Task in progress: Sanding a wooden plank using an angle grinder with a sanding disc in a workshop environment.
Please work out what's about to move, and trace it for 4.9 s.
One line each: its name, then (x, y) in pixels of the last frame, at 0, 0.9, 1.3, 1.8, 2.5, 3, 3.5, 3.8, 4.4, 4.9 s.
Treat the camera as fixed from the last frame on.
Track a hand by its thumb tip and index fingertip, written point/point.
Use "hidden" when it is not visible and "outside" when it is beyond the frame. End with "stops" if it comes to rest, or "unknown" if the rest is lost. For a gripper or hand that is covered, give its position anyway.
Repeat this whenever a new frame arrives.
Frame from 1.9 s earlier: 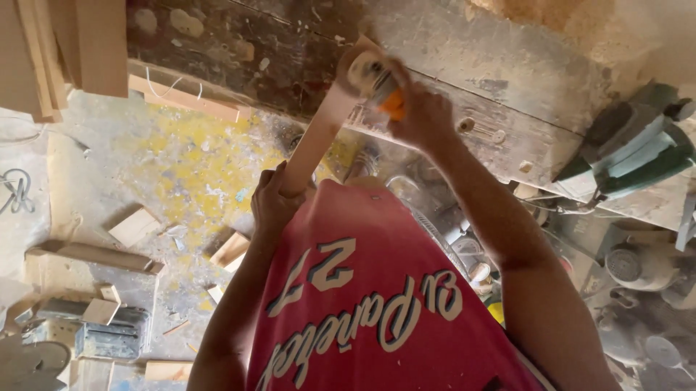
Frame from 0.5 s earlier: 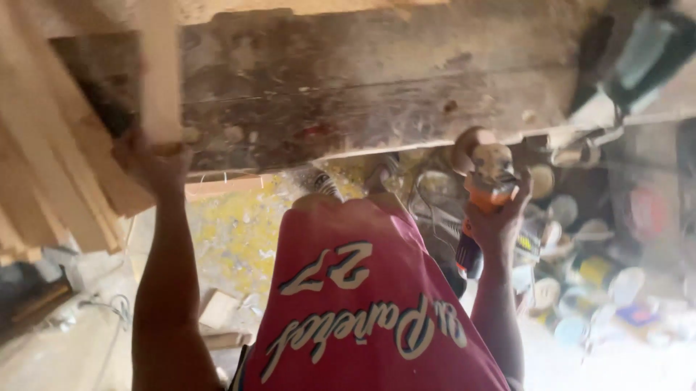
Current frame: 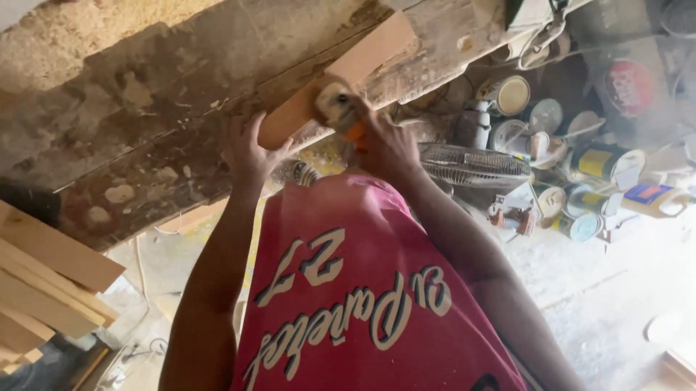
orange angle grinder: (350, 125) (420, 43) (360, 101) (421, 94) (406, 69) (470, 43) (450, 91) (328, 125) (363, 83) (473, 10)
reddish wooden plank: (335, 80) (323, 79) (332, 77) (328, 86) (328, 85) (340, 75) (332, 72) (331, 71) (323, 72) (327, 64)
left hand: (288, 136)/(264, 108) (277, 131)/(249, 109) (280, 138)/(252, 99) (274, 135)/(262, 134) (280, 129)/(262, 134) (279, 126)/(260, 137) (262, 144)/(254, 146) (266, 140)/(254, 134) (264, 134)/(253, 137) (272, 129)/(252, 133)
right hand: (356, 149)/(356, 97) (426, 64)/(446, 4) (371, 125)/(367, 97) (405, 120)/(445, 44) (411, 99)/(416, 88) (471, 68)/outside (439, 114)/(482, 46) (335, 150)/(324, 104) (371, 111)/(375, 81) (469, 39)/outside

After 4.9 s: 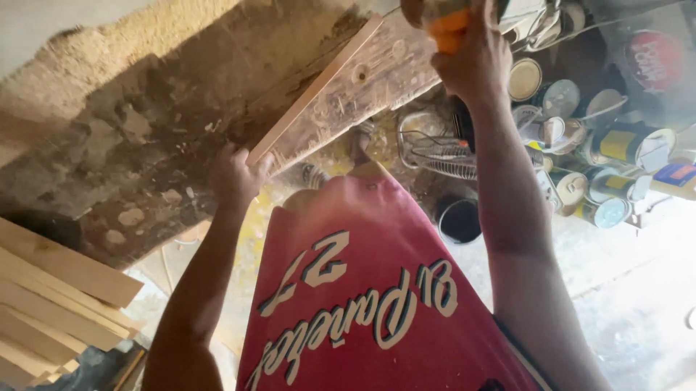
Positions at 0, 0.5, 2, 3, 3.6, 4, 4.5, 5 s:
orange angle grinder: (449, 29) (511, 126) (338, 132) (304, 163) (332, 135) (438, 58) (318, 140) (375, 58)
reddish wooden plank: (315, 89) (295, 85) (323, 98) (321, 103) (322, 101) (318, 107) (306, 92) (296, 97)
left hand: (267, 156)/(249, 161) (307, 53)/(315, 39) (274, 158)/(257, 170) (269, 167)/(258, 162) (270, 166)/(256, 164) (264, 165)/(252, 172) (272, 154)/(238, 136) (271, 155)/(239, 135)
right hand: (448, 58)/outside (486, 146)/(556, 85) (342, 147)/(357, 127) (326, 189)/(303, 143) (348, 162)/(338, 117) (441, 80)/(465, 15) (328, 165)/(321, 130) (375, 86)/(380, 71)

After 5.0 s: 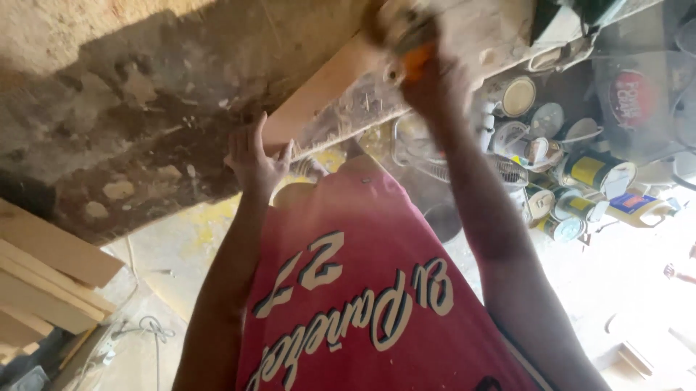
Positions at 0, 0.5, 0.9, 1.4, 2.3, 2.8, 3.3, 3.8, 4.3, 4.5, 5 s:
orange angle grinder: (416, 54) (423, 37) (419, 65) (377, 102) (434, 43) (419, 116) (452, 176) (484, 144) (376, 131) (468, 83) (418, 87)
reddish wooden plank: (329, 83) (323, 87) (322, 89) (330, 85) (308, 130) (307, 332) hidden hidden hidden hidden hidden
pale wooden plank with knots: hidden hidden hidden hidden hidden hidden (12, 256) (84, 133) (374, 85) (364, 89) (370, 81)
left hand: (290, 140)/(264, 115) (288, 144)/(260, 118) (288, 157)/(253, 121) (280, 156)/(253, 120) (287, 203)/(260, 188) (353, 326)/(326, 357) (68, 267)/(36, 298) (141, 240)/(129, 255) (315, 137)/(297, 110) (312, 135)/(294, 109) (306, 137)/(282, 102)
right hand: (410, 83)/(419, 70) (430, 63)/outside (424, 90)/(437, 84) (392, 130)/(395, 102) (424, 73)/(440, 27) (412, 127)/(436, 62) (439, 183)/(489, 134) (462, 160)/(518, 117) (377, 161)/(381, 109) (450, 104)/(480, 60) (416, 123)/(426, 113)

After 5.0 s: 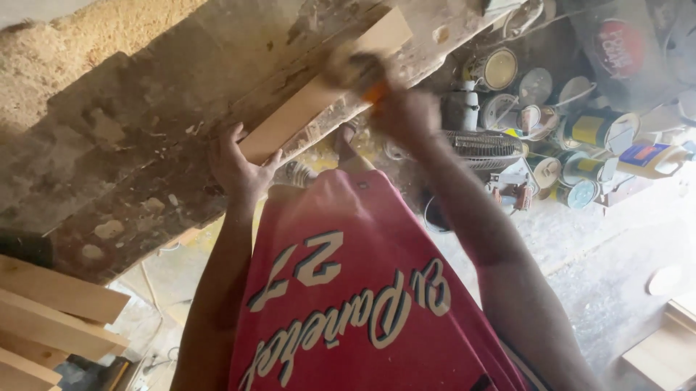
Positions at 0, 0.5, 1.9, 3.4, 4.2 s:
orange angle grinder: (371, 85) (353, 120) (378, 113) (360, 130) (312, 138)
pale wooden plank with knots: (323, 88) (323, 89) (342, 83) (317, 88) (323, 79)
left hand: (274, 153)/(239, 124) (278, 150)/(235, 128) (275, 144)/(264, 143) (266, 155)/(252, 155) (267, 148)/(257, 142)
right hand: (377, 120)/(384, 108) (361, 138)/(362, 128) (379, 146)/(386, 98) (360, 158)/(360, 106) (329, 154)/(309, 109)

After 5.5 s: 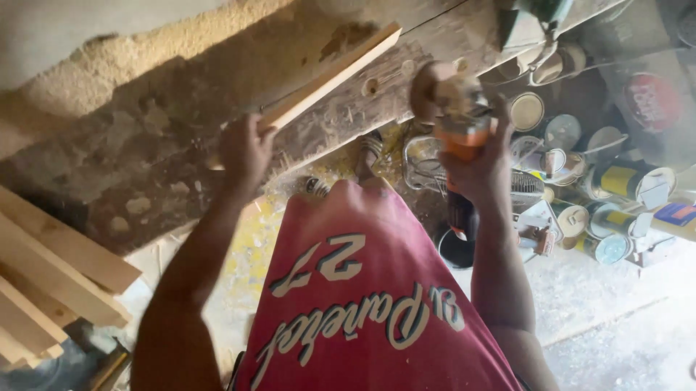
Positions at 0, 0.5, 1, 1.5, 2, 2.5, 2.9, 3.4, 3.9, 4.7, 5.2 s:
orange angle grinder: (463, 133) (352, 109) (327, 127) (454, 82) (321, 150) (372, 103) (442, 65) (345, 145) (405, 84) (360, 155) (338, 142)
pale wooden plank with knots: (329, 79) (333, 81) (337, 84) (338, 102) (336, 98) (336, 100) (338, 99) (337, 103) (326, 108) (377, 118) (341, 112)
left hand: (278, 131)/(259, 117) (289, 135)/(269, 138) (291, 135)/(269, 140) (301, 157)/(266, 110) (279, 157)/(266, 157) (280, 155)/(267, 158) (281, 154)/(264, 162) (290, 162)/(267, 134) (280, 152)/(263, 137) (333, 170)/(300, 149) (288, 178)/(254, 139)
right hand: (439, 152)/(496, 90) (364, 140)/(362, 98) (341, 152)/(331, 117) (444, 103)/(487, 38) (331, 180)/(323, 140) (380, 134)/(377, 107) (451, 85)/(467, 24) (355, 170)/(351, 137) (413, 110)/(421, 54) (373, 172)/(352, 130) (349, 169)/(347, 130)

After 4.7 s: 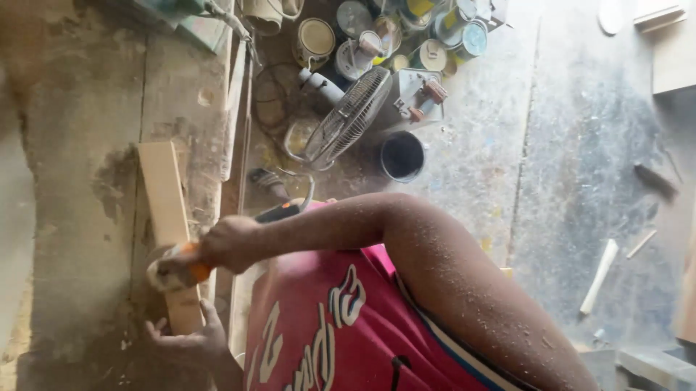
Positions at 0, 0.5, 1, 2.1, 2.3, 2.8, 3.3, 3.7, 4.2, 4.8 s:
orange angle grinder: (196, 264) (187, 264) (146, 157) (232, 228) (226, 226) (173, 170) (142, 215) (152, 269) (144, 225) (174, 151)
pale wooden plank with knots: (171, 234) (162, 247) (182, 303) hidden hidden hidden hidden hidden hidden hidden
smooth wooden plank: hidden hidden hidden outside (116, 306) (136, 236) (128, 236) (130, 230) (133, 232) (138, 231)
left hand: (194, 295)/(144, 323) (188, 328)/(135, 338) (247, 339)/(216, 360) outside (175, 355)/(130, 372) (161, 297)/(109, 310) (153, 302)/(92, 319) (155, 298)/(95, 324) (158, 295)/(97, 322) (158, 309)/(121, 318)
right hand: (223, 257)/(163, 263) (221, 265)/(179, 253) (168, 185)/(135, 174) (240, 241)/(205, 202) (233, 240)/(204, 203) (188, 182)/(171, 170) (177, 214)/(138, 188) (180, 271)/(165, 256) (167, 221)/(169, 217) (189, 173)/(144, 119)

